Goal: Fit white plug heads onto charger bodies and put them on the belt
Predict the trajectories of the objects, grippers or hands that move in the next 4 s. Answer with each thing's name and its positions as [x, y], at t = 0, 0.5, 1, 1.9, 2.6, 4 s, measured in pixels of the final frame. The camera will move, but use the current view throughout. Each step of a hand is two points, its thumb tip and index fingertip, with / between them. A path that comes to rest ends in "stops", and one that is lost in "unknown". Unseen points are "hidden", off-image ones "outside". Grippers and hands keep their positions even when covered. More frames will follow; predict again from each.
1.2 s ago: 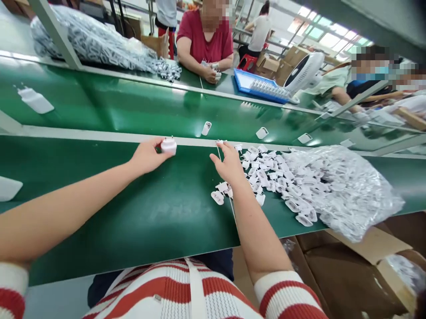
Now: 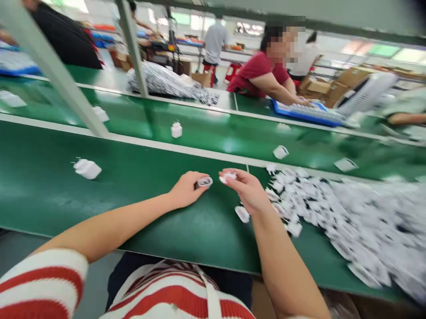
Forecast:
white charger body: [205, 182] [200, 188] [195, 187] [187, 187] [195, 188] [186, 126]
white plug head: [228, 177] [218, 180] [205, 184] [194, 187] [200, 187] [183, 123]
white charger body: [281, 152] [281, 152] [281, 152] [281, 152] [281, 152] [218, 151]
left hand: [210, 186]/[212, 180] [207, 197]/[208, 190] [206, 197]/[206, 193] [206, 197]/[207, 193] [207, 197]/[208, 190] [218, 156]/[218, 148]
right hand: [226, 176]/[226, 172] [218, 180]/[221, 177] [208, 188]/[213, 180] [205, 189]/[199, 187] [206, 187]/[199, 185] [247, 172]/[242, 165]

